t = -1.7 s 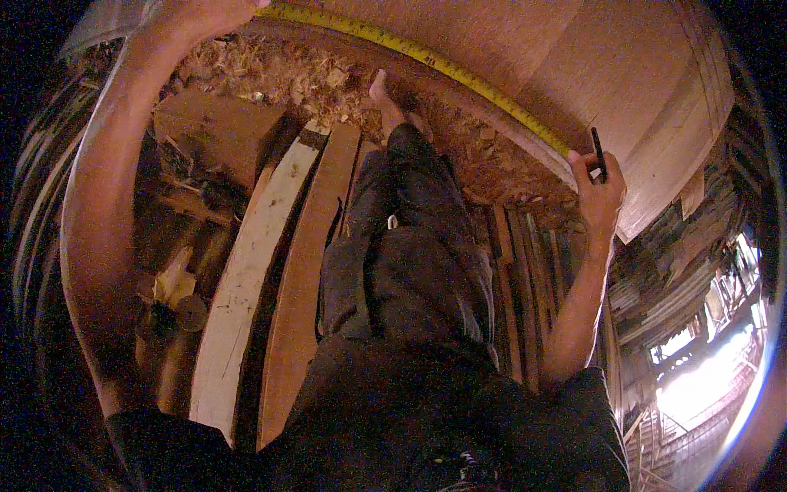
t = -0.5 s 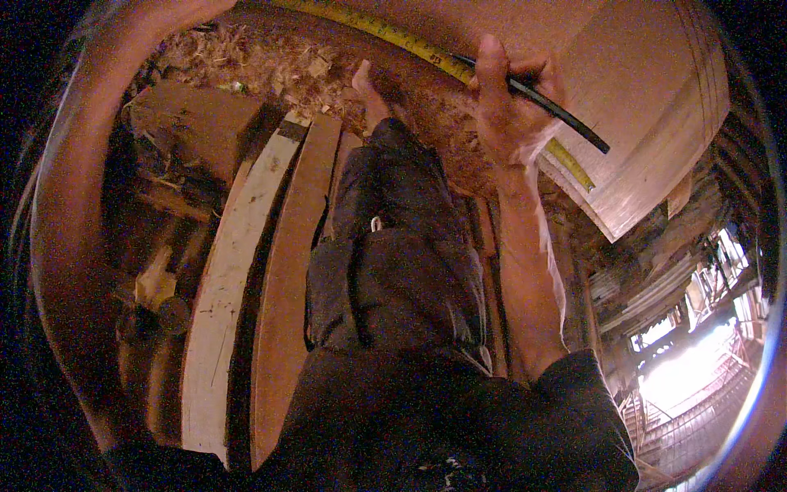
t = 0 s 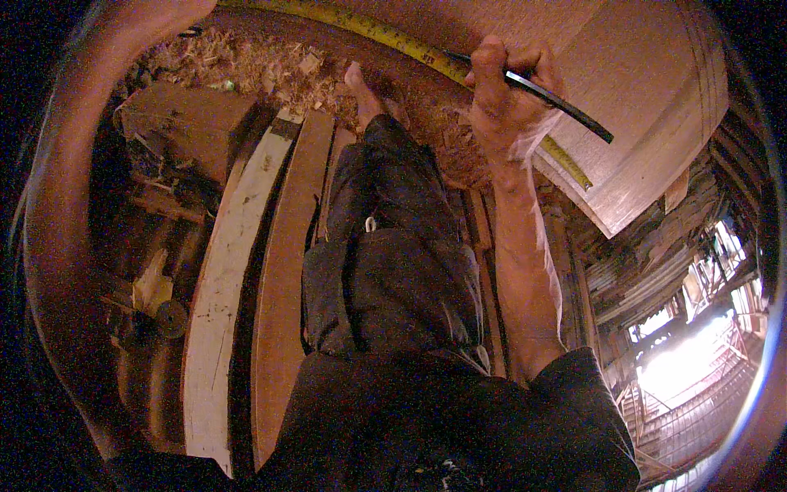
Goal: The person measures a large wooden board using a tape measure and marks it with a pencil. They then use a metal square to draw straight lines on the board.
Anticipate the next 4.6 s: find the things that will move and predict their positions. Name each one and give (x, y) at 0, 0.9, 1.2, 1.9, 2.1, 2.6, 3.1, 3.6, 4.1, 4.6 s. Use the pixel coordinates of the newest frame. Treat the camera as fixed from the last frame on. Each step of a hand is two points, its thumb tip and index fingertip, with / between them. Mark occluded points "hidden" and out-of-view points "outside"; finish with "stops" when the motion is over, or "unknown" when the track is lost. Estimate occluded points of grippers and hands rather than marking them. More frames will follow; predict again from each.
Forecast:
yellow tape measure: (406, 44) (406, 46) (407, 46) (407, 47) (406, 47) (408, 45) (379, 61) (376, 92) (390, 114) (388, 117)
black pencil: (541, 93) (541, 91) (539, 92) (538, 94) (539, 93) (541, 93) (536, 94) (524, 89) stops
left hand: outside/(162, 15) outside/(159, 15) outside/(161, 20) outside/(163, 25) outside/(162, 25) outside/(162, 13) (191, 41)/(165, 32) (205, 105)/(179, 99) (231, 146)/(210, 155) (233, 145)/(210, 158)

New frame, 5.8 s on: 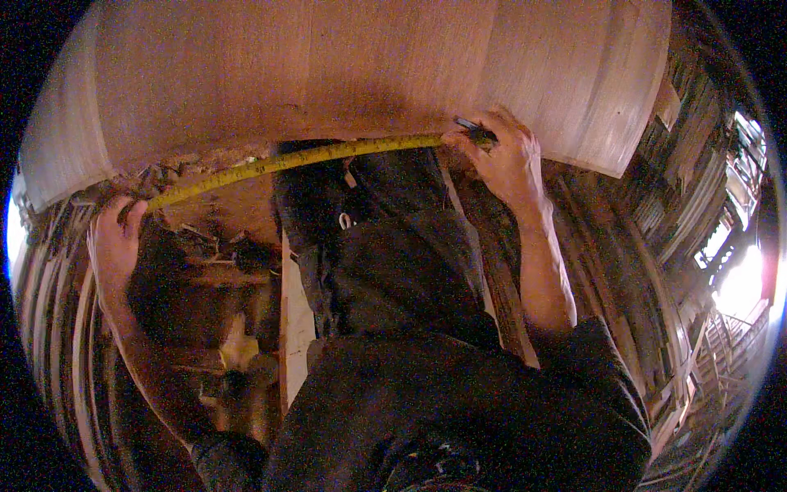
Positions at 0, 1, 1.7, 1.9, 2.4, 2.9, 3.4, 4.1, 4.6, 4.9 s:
yellow tape measure: (295, 159) (271, 129) (259, 128) (260, 127) (260, 127) (265, 127) (279, 116) (285, 115) (274, 100) (275, 102)
black pencil: (475, 129) (456, 107) (448, 97) (447, 95) (449, 93) (449, 94) (501, 94) (514, 97) (504, 82) (502, 84)
left hand: (139, 203)/(125, 203) (121, 161)/(111, 161) (111, 164)/(102, 167) (111, 164)/(104, 167) (111, 164)/(102, 166) (115, 164)/(107, 165) (136, 140)/(119, 148) (143, 135)/(123, 144) (140, 123)/(120, 132) (141, 125)/(122, 136)
right hand: (446, 135)/(465, 118) (430, 121)/(452, 118) (420, 117)/(444, 116) (422, 116)/(443, 115) (421, 113)/(445, 112) (421, 115)/(446, 114) (466, 112)/(487, 109) (475, 117)/(497, 117) (470, 102)/(490, 105) (470, 102)/(486, 102)

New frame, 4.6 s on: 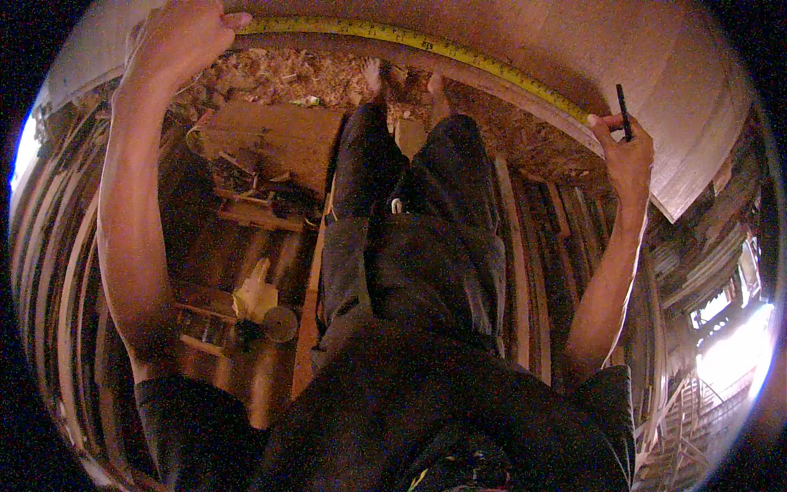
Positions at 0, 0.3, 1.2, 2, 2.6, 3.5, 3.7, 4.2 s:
yellow tape measure: (422, 42) (421, 43) (414, 39) (393, 39) stops
black pencil: (623, 112) (621, 113) (635, 98) (524, 60) stops
left hand: (237, 18)/(203, 25) (236, 21)/(205, 30) (198, 30)/(191, 14) (209, 29)/(190, 17) (208, 32)/(185, 27) (205, 35)/(184, 28) stops
right hand: (590, 117)/(603, 125) (590, 117)/(601, 122) (579, 68)/(552, 70) (452, 18)/(482, 46) (449, 18)/(479, 45) stops

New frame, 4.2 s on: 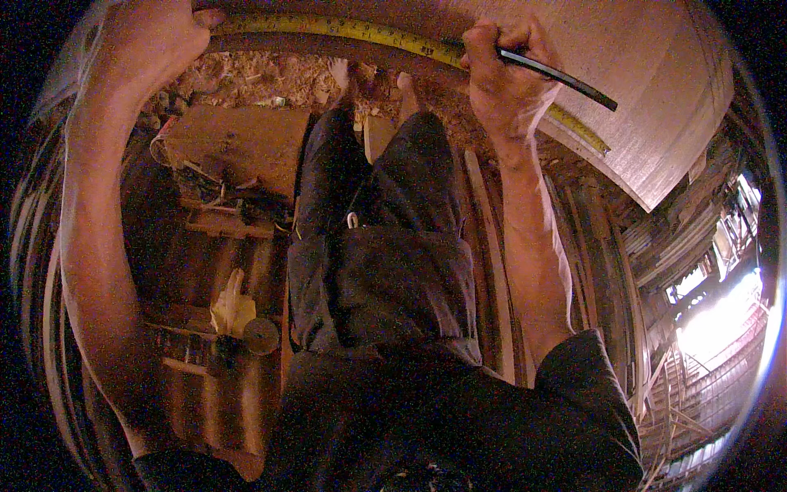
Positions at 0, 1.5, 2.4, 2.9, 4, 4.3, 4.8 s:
yellow tape measure: (397, 39) (394, 43) (383, 72) (390, 78) (308, 85) (269, 47) (272, 32)
black pencil: (541, 69) (536, 72) (531, 64) (537, 69) (528, 107) (501, 66) (501, 51)
left hand: (188, 19)/(165, 14) (188, 22)/(167, 13) (202, 94)/(170, 94) (213, 108)/(186, 118) (89, 121)/(80, 117) (81, 87)/(78, 91) (89, 69)/(82, 74)
right hand: (474, 25)/(499, 53) (458, 19)/(484, 50) (460, 12)/(482, 43) (453, 27)/(483, 54) (509, 102)/(521, 96) (468, 72)/(500, 64) (469, 61)/(493, 62)

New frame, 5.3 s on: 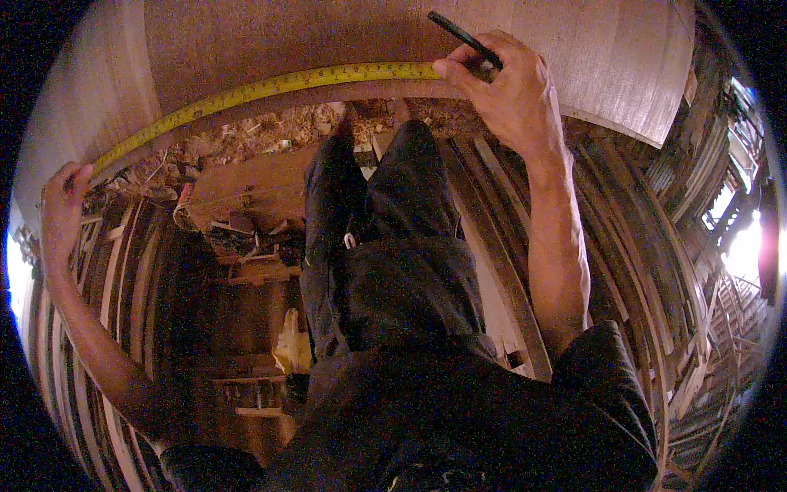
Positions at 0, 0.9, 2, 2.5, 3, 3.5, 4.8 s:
yellow tape measure: (252, 91) (255, 91) (248, 86) (262, 60) (259, 65) (271, 63) (280, 59)
black pencil: (467, 39) (463, 36) (485, 33) (537, 28) (526, 28) (558, 52) (397, 12)
left hand: (85, 165)/(79, 173) (87, 161)/(79, 171) (101, 146)/(88, 155) (116, 116)/(101, 124) (115, 117)/(98, 125) (119, 117)/(104, 124) (116, 114)/(103, 115)
right hand: (441, 64)/(464, 58) (444, 61)/(466, 57) (452, 61)/(472, 54) (504, 53)/(518, 49) (492, 52)/(512, 51) (515, 60)/(534, 59) (302, 11)/(344, 25)

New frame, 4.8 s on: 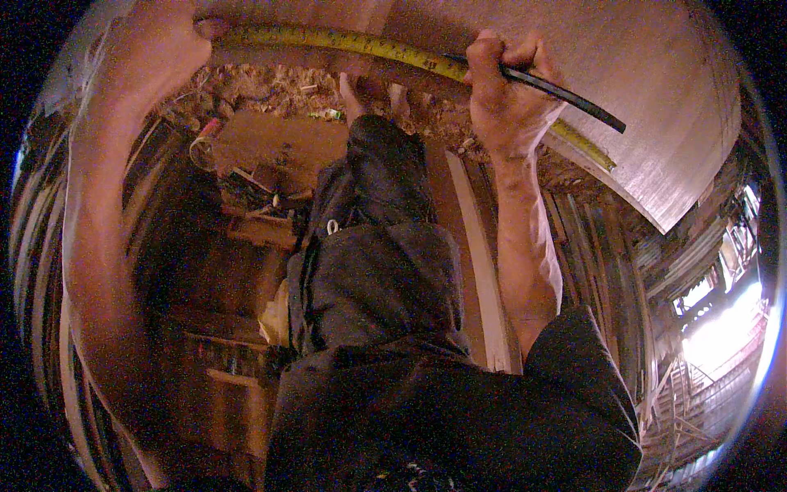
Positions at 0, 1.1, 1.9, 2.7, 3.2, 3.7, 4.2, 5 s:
yellow tape measure: (393, 50) (391, 48) (394, 51) (392, 50) (393, 50) (374, 73) (405, 137) (406, 137)
black pencil: (547, 87) (546, 80) (544, 82) (542, 86) (542, 88) (529, 54) (541, 71) (540, 78)
left hand: (192, 27)/(173, 21) (188, 27)/(172, 24) (183, 27)/(166, 24) (182, 32)/(165, 27) (183, 28)/(163, 25) (211, 56)/(190, 59) (251, 173)/(237, 170) (262, 165)/(242, 172)
right hand: (466, 32)/(496, 68) (463, 28)/(491, 61) (460, 30)/(488, 63) (459, 27)/(487, 63) (465, 30)/(491, 65) (472, 17)/(501, 58) (463, 19)/(485, 57) (465, 18)/(491, 53)

